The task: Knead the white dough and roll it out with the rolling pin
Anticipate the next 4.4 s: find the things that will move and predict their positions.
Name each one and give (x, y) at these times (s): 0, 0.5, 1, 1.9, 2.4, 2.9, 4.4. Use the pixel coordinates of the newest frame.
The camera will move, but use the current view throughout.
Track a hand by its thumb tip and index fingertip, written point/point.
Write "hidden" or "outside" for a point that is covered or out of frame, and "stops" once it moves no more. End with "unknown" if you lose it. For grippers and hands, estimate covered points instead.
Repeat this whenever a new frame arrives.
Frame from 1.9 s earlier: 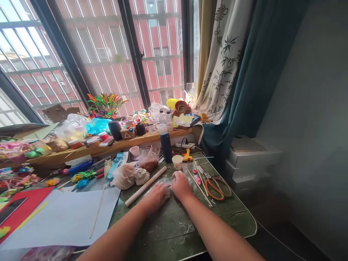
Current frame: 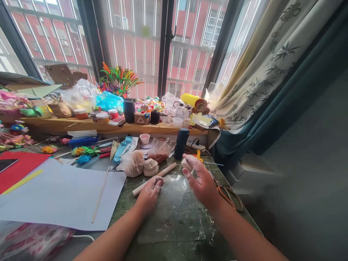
small flat piece of white dough: (186, 165) (167, 194) (167, 194) (178, 186) (172, 195) stops
left hand: (161, 180)/(164, 181) (157, 178)/(162, 179) (151, 177)/(158, 175) (159, 177)/(163, 180) (160, 178)/(163, 182) (174, 179)/(178, 176) unknown
right hand: (184, 174)/(183, 159) (162, 201)/(162, 179) (157, 204)/(162, 178) (176, 183)/(175, 179) (183, 203)/(176, 194) (185, 186)/(180, 182) (186, 188)/(180, 184)

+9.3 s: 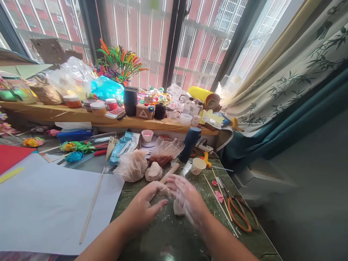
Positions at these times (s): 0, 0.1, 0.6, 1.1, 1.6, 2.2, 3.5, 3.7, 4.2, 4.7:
left hand: (170, 202)/(170, 199) (173, 221)/(181, 212) (165, 194)/(169, 192) (161, 190)/(166, 187) (143, 177)/(148, 178) (162, 185)/(164, 185) (170, 204)/(175, 204) (176, 219)/(187, 209) (172, 219)/(179, 200) (171, 221)/(177, 198)
right hand: (175, 178)/(170, 175) (178, 193)/(169, 192) (187, 222)/(182, 200) (174, 179)/(174, 183) (159, 199)/(160, 198) (166, 181)/(166, 187) (181, 206)/(179, 188) (193, 193)/(189, 179) (191, 166)/(196, 171) (184, 213)/(178, 209)

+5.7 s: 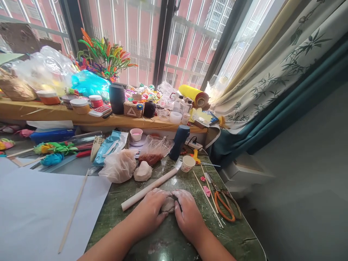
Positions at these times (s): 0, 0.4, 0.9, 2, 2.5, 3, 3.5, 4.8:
wooden rolling pin: (150, 188) (150, 188) (150, 188) (150, 188) (150, 188) (150, 188) (150, 188) (156, 194)
left hand: (165, 216)/(173, 199) (166, 215)/(174, 200) (167, 209)/(170, 195) (160, 194)/(164, 187) (140, 179)/(144, 178) (144, 181)/(147, 181) (147, 181)/(149, 180) (157, 200)/(160, 196)
right hand: (179, 205)/(171, 195) (171, 215)/(169, 196) (175, 208)/(172, 193) (170, 195)/(168, 198) (150, 201)/(154, 202) (163, 173)/(166, 184) (151, 181)/(155, 184) (165, 218)/(167, 207)

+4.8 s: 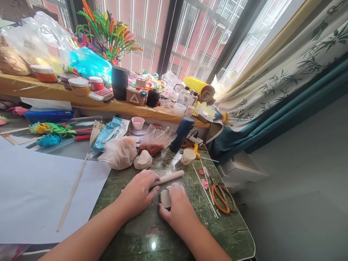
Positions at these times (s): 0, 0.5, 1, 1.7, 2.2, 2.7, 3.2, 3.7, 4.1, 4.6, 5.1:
small flat piece of white dough: (165, 198) (176, 194) (191, 181) (169, 187) (170, 191) (174, 183) (173, 185) (163, 194) (187, 173) (169, 190) (236, 165)
wooden rolling pin: (154, 183) (151, 177) stops
left hand: (156, 188)/(159, 185) (151, 181)/(158, 179) (147, 182)/(154, 178) stops
right hand: (162, 205)/(165, 195) (170, 193)/(171, 187) (197, 188)/(198, 176) (173, 189)/(170, 182) (177, 195)/(175, 182) (173, 187)/(173, 180) (186, 189)/(184, 175) (161, 205)/(162, 189) (185, 184)/(183, 173) (168, 196)/(167, 187) (233, 171)/(234, 162)

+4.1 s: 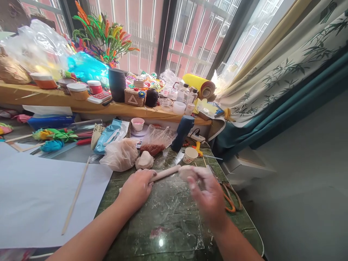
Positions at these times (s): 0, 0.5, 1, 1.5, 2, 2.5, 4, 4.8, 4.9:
small flat piece of white dough: (188, 173) (171, 191) (238, 164) (172, 196) (171, 194) (167, 203) (170, 199) stops
wooden rolling pin: (152, 179) (151, 179) (152, 179) (152, 180) (151, 180) (152, 180) (160, 194) stops
left hand: (150, 183)/(155, 178) (150, 183)/(156, 177) (150, 184)/(155, 178) (150, 183)/(155, 178) (150, 183)/(155, 177) (150, 183)/(155, 177) (152, 183)/(148, 192) stops
right hand: (186, 185)/(184, 174) (171, 197)/(169, 187) (234, 170)/(235, 161) (172, 202)/(169, 191) (170, 199)/(168, 186) (170, 211)/(168, 198) (182, 192)/(178, 191) (181, 194)/(177, 184) (179, 194)/(174, 183)

